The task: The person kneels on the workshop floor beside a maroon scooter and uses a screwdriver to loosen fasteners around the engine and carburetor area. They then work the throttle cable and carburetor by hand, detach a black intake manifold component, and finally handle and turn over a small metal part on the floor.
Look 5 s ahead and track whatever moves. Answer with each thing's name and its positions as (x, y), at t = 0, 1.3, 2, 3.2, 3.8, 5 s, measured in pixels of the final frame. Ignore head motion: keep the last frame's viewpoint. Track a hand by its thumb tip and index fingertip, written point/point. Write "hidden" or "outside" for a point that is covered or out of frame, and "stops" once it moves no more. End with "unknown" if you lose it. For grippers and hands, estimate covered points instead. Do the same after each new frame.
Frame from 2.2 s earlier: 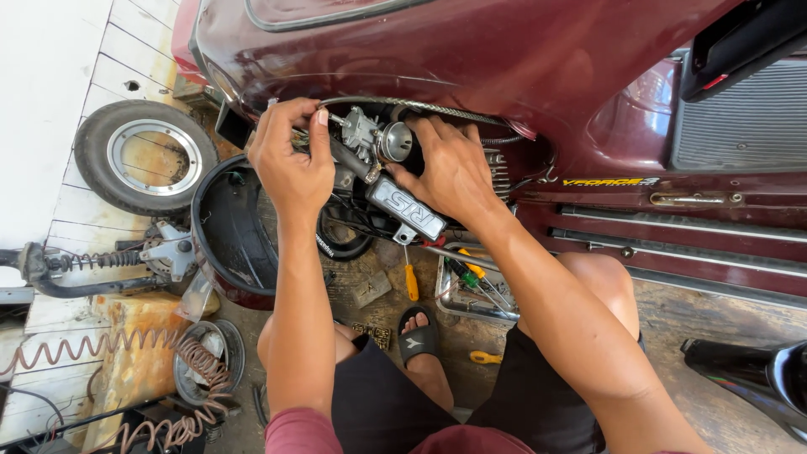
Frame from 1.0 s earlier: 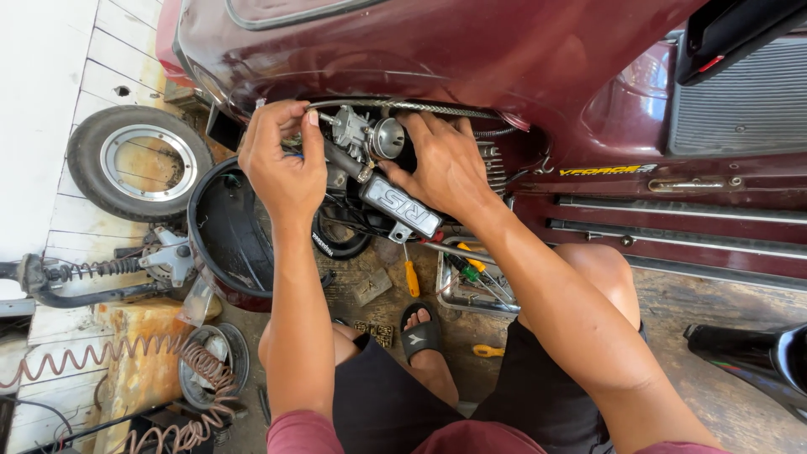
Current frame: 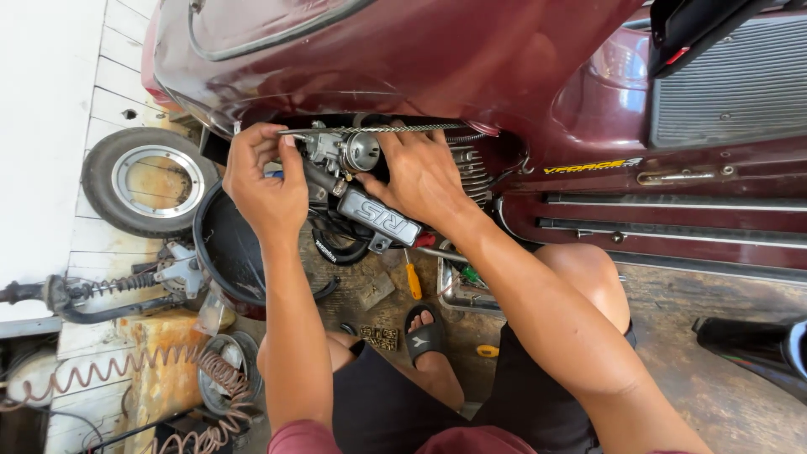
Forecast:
glossy black engine shroud: (767, 353) (767, 353) (767, 353) (767, 353) (767, 353) (762, 312)
braided metal throttle cable: (385, 129) (386, 87) stops
left hand: (280, 134)/(280, 130) (295, 213)/(324, 209) (364, 233)/(356, 226) (412, 272)/(429, 273) (760, 309)/(745, 321) (599, 303)/(587, 280)
right hand: (364, 180)/(378, 135) (401, 192)/(381, 193) (482, 161)/(468, 159) (454, 281)/(438, 263) outside outside

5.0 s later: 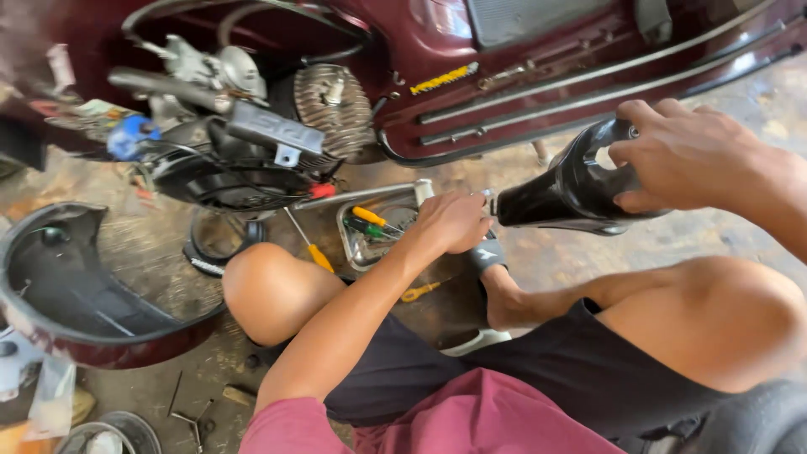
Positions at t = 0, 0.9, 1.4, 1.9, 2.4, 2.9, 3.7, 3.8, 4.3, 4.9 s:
glossy black engine shroud: (586, 183) (562, 164) (590, 210) (588, 199) (595, 203) stops
left hand: (487, 219)/(473, 208) (393, 214)/(386, 194) (475, 245)/(460, 231) (504, 219)/(500, 194) (394, 242)/(391, 220) (288, 235)/(309, 212) (261, 240)/(287, 216) (264, 240)/(286, 214) (241, 227)/(276, 205) (221, 217)/(276, 199)
right hand: (628, 205)/(625, 158) (616, 185)/(612, 128) (604, 212)/(603, 197) (571, 192)/(558, 171) (375, 93)/(361, 104) (216, 74)/(253, 125) (249, 74)/(248, 88) (253, 73)/(248, 84) (278, 76)/(256, 89) (235, 83)/(232, 97)

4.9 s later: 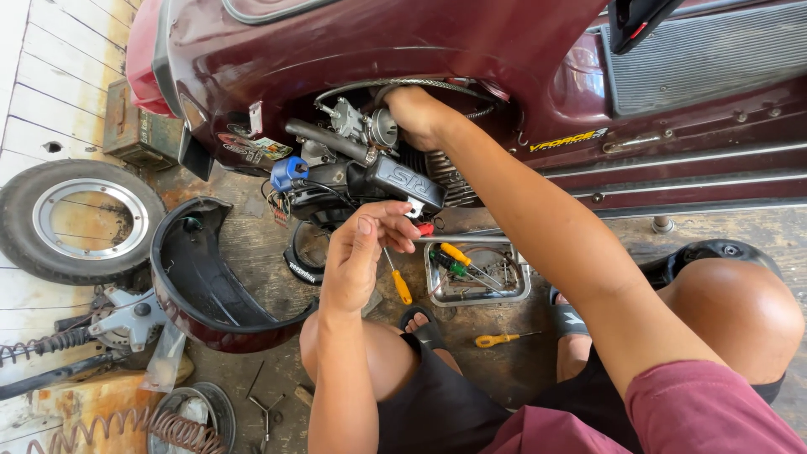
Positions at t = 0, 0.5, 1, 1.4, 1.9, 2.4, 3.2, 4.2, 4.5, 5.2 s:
black plastic intake chamber with rubber hose: (407, 184) (407, 184) (407, 184) (407, 184) (407, 184) (407, 184) (442, 95) (445, 100) stops
left hand: (364, 216)/(407, 206) (350, 223)/(393, 207) (320, 219)/(360, 203) (284, 224)/(320, 211) (384, 214)/(373, 192) (377, 203)/(373, 181) (377, 140)/(371, 137) (348, 115)/(326, 107) (344, 120)/(320, 109) (349, 115)/(330, 108)
right hand: (372, 97)/(363, 108) (387, 101)/(363, 111) (400, 97)/(385, 110) (405, 149)/(411, 108) (391, 156)/(416, 105) (428, 207)/(440, 139) (461, 108)/(479, 87) (476, 114)/(489, 95) (476, 110)/(489, 92) (482, 112)/(493, 95)

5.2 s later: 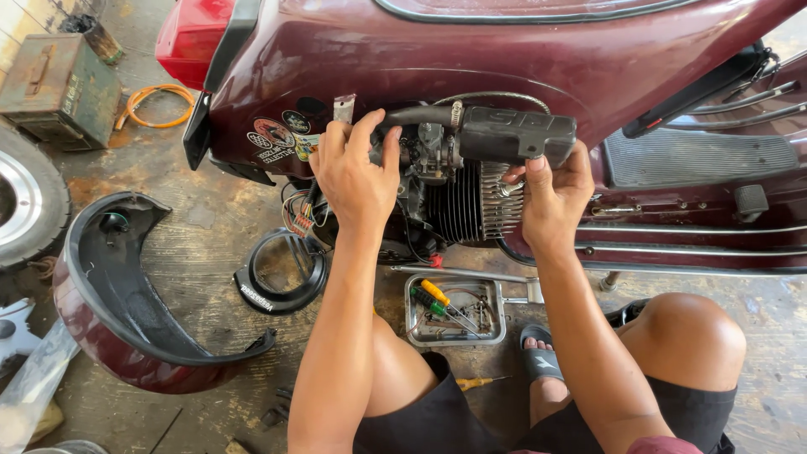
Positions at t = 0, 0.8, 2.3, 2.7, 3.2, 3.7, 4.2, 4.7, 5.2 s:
black plastic intake chamber with rubber hose: (516, 136) (515, 138) (512, 137) (510, 136) (512, 140) (509, 142) (512, 144) (487, 177) (457, 215)
left hand: (398, 128)/(385, 116) (399, 128)/(385, 116) (409, 179)/(422, 157) (405, 177)/(411, 172) (389, 159)/(381, 144) (391, 149)/(382, 127) (373, 148)/(365, 132) (477, 195)/(433, 175) (444, 241)/(423, 191)
right hand: (538, 154)/(545, 143) (538, 154)/(544, 143) (533, 152)/(534, 143) (533, 150)/(534, 142) (532, 154)/(537, 145) (527, 158)/(526, 157) (535, 162)/(541, 146) (504, 219)/(531, 187) (492, 247)/(512, 203)

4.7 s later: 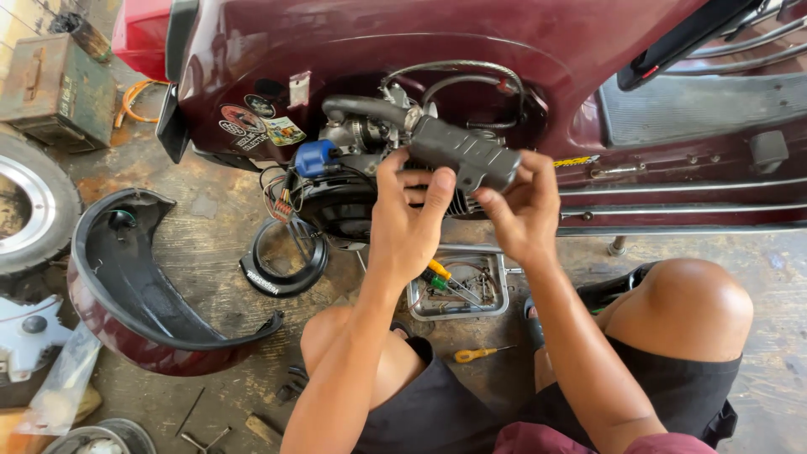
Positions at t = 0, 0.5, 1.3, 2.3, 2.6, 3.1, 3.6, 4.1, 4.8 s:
black plastic intake chamber with rubber hose: (464, 154) (443, 194) (441, 204) (463, 172) (470, 167) (467, 176) (461, 180) (455, 182) (453, 178)
left hand: (449, 175)/(411, 156) (429, 222)/(405, 174) (422, 236)/(405, 186) (439, 208)/(410, 166) (449, 210)/(417, 165) (440, 208)/(413, 172) (434, 209)/(409, 173) (425, 214)/(405, 173) (424, 218)/(403, 172)
right hand: (487, 196)/(515, 159) (476, 225)/(497, 178) (466, 245)/(495, 178) (486, 203)/(517, 152) (494, 197)/(529, 148) (492, 206)/(520, 154) (542, 176)/(532, 168) (575, 176)/(565, 161) (601, 170)/(550, 155)

